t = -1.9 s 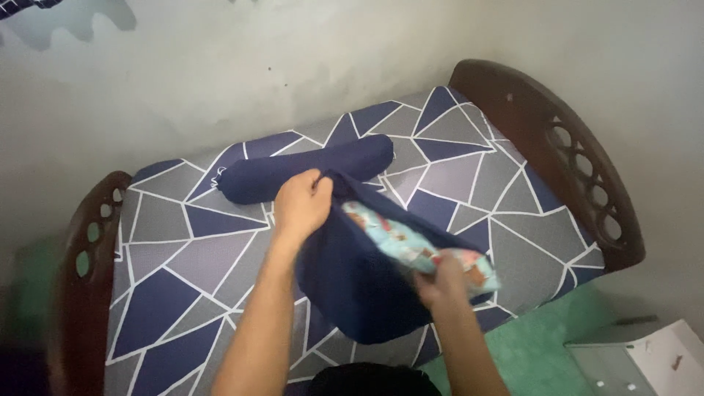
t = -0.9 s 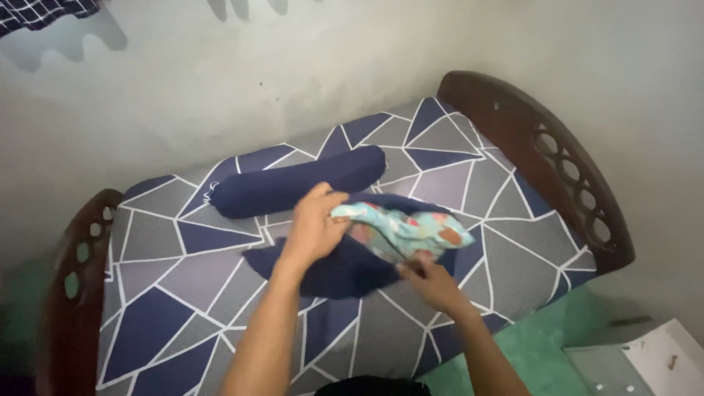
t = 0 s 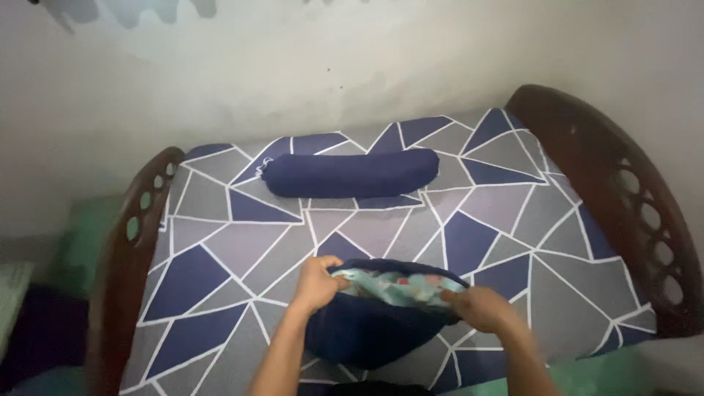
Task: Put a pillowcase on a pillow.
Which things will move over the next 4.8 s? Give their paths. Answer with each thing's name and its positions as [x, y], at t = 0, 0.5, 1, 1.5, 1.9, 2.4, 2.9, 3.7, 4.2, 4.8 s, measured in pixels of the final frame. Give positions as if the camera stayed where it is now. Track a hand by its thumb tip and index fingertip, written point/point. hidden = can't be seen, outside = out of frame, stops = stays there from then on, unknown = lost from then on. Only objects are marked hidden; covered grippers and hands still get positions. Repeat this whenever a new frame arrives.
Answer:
navy blue pillowcase: [374, 324] [359, 287] [332, 262] [426, 235] [461, 231] [476, 217] [462, 225] [485, 253] [386, 279] [317, 248]
light blue patterned pillow: [396, 289] [436, 268] [429, 286] [421, 304] [447, 314] [471, 319] [490, 314] [531, 303] [408, 246] [387, 287]
left hand: [347, 282]/[342, 266] [394, 233]/[381, 217] [466, 244]/[466, 243] [340, 239]/[332, 257] [397, 257]/[390, 249] [404, 268]/[399, 269] [476, 337]/[462, 339] [472, 205]/[450, 155] [376, 177]/[375, 177] [269, 166]/[278, 166]
right hand: [449, 300]/[448, 299] [379, 252]/[384, 241] [391, 239]/[389, 225] [432, 219]/[417, 203] [431, 222]/[447, 192] [470, 214]/[505, 182] [480, 208]/[505, 186] [439, 243]/[455, 214] [403, 253]/[390, 254] [429, 288]/[432, 283]

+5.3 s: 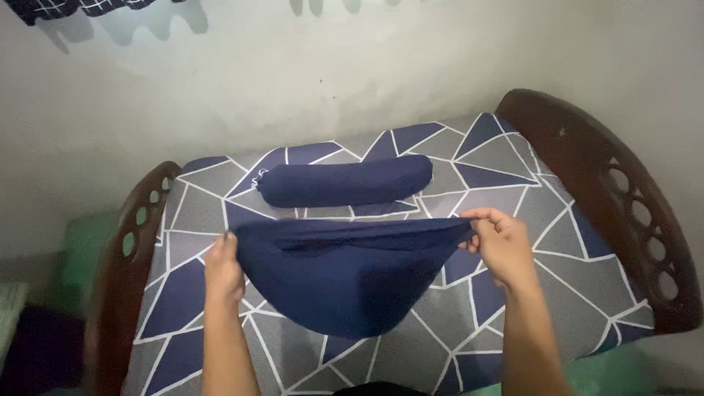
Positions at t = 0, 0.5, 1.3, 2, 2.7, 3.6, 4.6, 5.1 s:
navy blue pillowcase: [347, 270] [393, 281] [366, 279] [396, 288] [399, 288] [387, 298] [605, 232] [581, 160]
light blue patterned pillow: hidden hidden [378, 277] [418, 293] [418, 283] [431, 304] [630, 235] [627, 141]
left hand: [228, 232]/[240, 231] [305, 240]/[318, 242] [299, 247]/[315, 246] [348, 259]/[330, 253] [341, 292]/[331, 267] [342, 273]/[353, 257] [526, 235]/[529, 211] [524, 123]/[525, 111]
right hand: [474, 221]/[460, 218] [516, 251]/[508, 247] [396, 311]/[389, 294] [433, 299]/[456, 250] [460, 282]/[463, 277] [463, 312]/[478, 316] [701, 227]/[692, 221] [665, 140]/[669, 130]

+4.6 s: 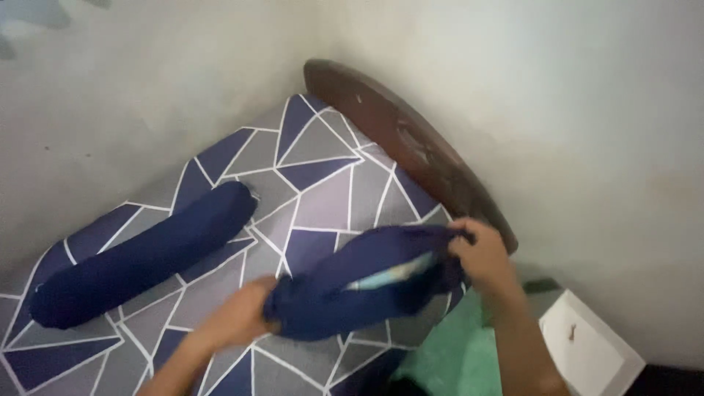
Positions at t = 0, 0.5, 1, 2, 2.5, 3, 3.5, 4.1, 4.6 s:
navy blue pillowcase: [363, 283] [344, 178] [369, 189] [372, 212] [373, 200] stops
light blue patterned pillow: [387, 275] [385, 134] hidden hidden hidden hidden hidden hidden hidden
left hand: [280, 324]/[285, 282] [274, 148]/[270, 132] [344, 267]/[338, 256] [365, 279]/[352, 274] [352, 264]/[359, 264] [353, 265]/[361, 259] [373, 250]/[367, 251] [394, 206]/[367, 188] [401, 221]/[372, 213]
right hand: [448, 238]/[443, 231] [419, 121]/[419, 110] [453, 207]/[446, 204] [439, 228]/[441, 221] [445, 218]/[443, 214] [452, 197]/[449, 203] [442, 217]/[453, 217] [384, 185]/[390, 161] [400, 173]/[413, 156]

